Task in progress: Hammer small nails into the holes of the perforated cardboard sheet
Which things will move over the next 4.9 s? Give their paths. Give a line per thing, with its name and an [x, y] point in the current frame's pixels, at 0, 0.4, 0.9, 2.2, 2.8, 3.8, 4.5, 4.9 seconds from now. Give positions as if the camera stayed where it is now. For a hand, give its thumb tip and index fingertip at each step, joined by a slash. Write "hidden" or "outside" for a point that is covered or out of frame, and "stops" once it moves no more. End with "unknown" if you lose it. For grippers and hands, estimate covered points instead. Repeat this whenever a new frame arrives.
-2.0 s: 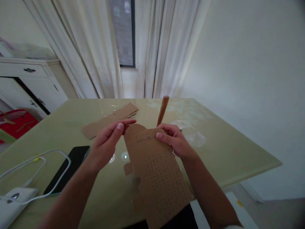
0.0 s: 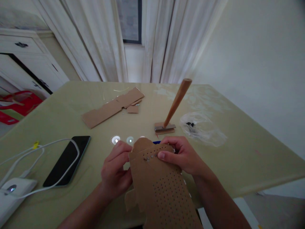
perforated cardboard sheet: [160, 188] [162, 184] [159, 188] [156, 184] [158, 177] [160, 190] stops
small metal nail: [146, 159] [147, 154] [145, 160] [146, 153] [117, 137] hidden [116, 140] [116, 140]
left hand: [144, 160]/[140, 163] [141, 157]/[139, 157] [140, 162]/[139, 162] [138, 164]/[140, 166] [116, 135]/[115, 137] [141, 161]/[141, 161] [145, 160]/[141, 164] [146, 162]/[142, 163]
right hand: [158, 155]/[159, 154] [161, 151]/[162, 150] [158, 156]/[159, 154] [155, 152]/[155, 153] [165, 137]/[165, 139] [166, 158]/[165, 155] [164, 161]/[164, 157] [163, 162]/[163, 159]

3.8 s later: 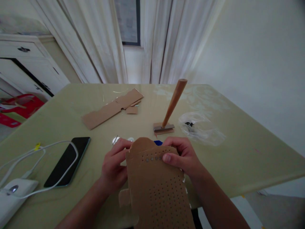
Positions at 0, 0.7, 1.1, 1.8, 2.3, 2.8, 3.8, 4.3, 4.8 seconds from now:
perforated cardboard sheet: [156, 188] [155, 188] [155, 188] [152, 188] [153, 183] [155, 186] [151, 183] [153, 189] [154, 192]
small metal nail: [147, 159] [146, 162] [145, 164] [144, 166] [142, 152] [142, 154] [113, 138] [110, 141] [110, 141]
left hand: [138, 160]/[139, 161] [142, 159]/[138, 163] [142, 161]/[139, 162] [139, 163]/[135, 168] [131, 153]/[133, 145] [138, 158]/[139, 160] [112, 138]/[111, 140] [140, 158]/[138, 160] [141, 165]/[138, 168]
right hand: [162, 157]/[162, 154] [160, 160]/[160, 156] [159, 160]/[159, 158] [153, 161]/[155, 159] [155, 152]/[157, 151] [151, 157]/[153, 156] [154, 151]/[157, 151] [157, 157]/[158, 155] [153, 161]/[155, 160]

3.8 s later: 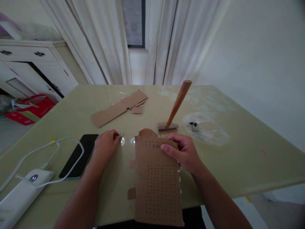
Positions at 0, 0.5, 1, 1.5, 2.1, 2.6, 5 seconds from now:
perforated cardboard sheet: [157, 177] [159, 182] [161, 184] [159, 178] [158, 179] [158, 177] [158, 184]
small metal nail: hidden [154, 152] [154, 158] [153, 149] [151, 150] [114, 125] hidden
left hand: [118, 135]/[118, 138] [147, 153]/[145, 156] [148, 160]/[145, 163] [131, 143]/[134, 136] [146, 155]/[149, 155] [115, 128]/[115, 128] unknown
right hand: [160, 147]/[163, 148] [163, 152]/[163, 152] [159, 156]/[161, 156] [160, 147]/[161, 148] [157, 152]/[158, 152] [160, 147]/[162, 148] [157, 157]/[162, 154]

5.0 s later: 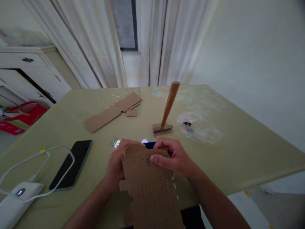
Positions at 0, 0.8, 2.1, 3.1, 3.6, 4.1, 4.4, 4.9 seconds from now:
perforated cardboard sheet: [151, 188] [153, 185] [149, 179] [146, 186] [148, 189] [147, 185] [149, 181] [149, 186]
small metal nail: hidden [145, 155] [100, 126] hidden hidden hidden hidden hidden
right hand: [150, 160]/[156, 157] [149, 157]/[153, 156] [151, 151]/[155, 152] [154, 156]/[156, 154] [154, 160]/[156, 157] [150, 158]/[154, 157] [150, 154]/[152, 153] [148, 156]/[149, 155]

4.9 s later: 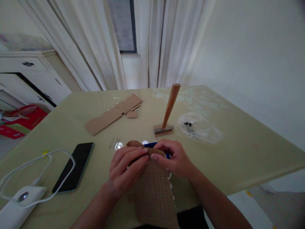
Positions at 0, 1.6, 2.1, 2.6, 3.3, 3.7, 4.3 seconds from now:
perforated cardboard sheet: [153, 186] [150, 184] [151, 190] [148, 188] [151, 184] [151, 185] [150, 179]
small metal nail: hidden hidden hidden [150, 161] [151, 157] [147, 158] [106, 139]
right hand: [151, 157]/[152, 156] [157, 154]/[157, 154] [154, 162]/[154, 160] [152, 160]/[153, 158] [152, 155]/[151, 153] [150, 156]/[151, 156] [154, 153]/[155, 153]

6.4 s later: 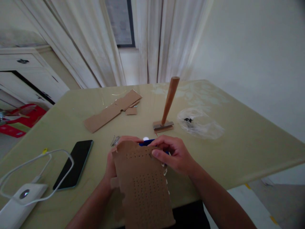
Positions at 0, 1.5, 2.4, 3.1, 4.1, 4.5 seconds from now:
perforated cardboard sheet: [142, 183] [146, 179] [143, 189] [148, 195] [155, 182] [158, 189]
small metal nail: [150, 156] [112, 138] hidden hidden hidden hidden
small metal nail: hidden hidden hidden [155, 162] [150, 154] [149, 156]
left hand: [134, 145]/[138, 142] [110, 138]/[109, 141] [140, 148]/[145, 147] [147, 164]/[150, 160] [132, 147]/[131, 147] [145, 155]/[149, 155]
right hand: [151, 153]/[148, 149] [153, 149]/[150, 146] [156, 155]/[150, 149] [155, 162]/[150, 158] [152, 151]/[148, 146] [151, 152]/[146, 148]

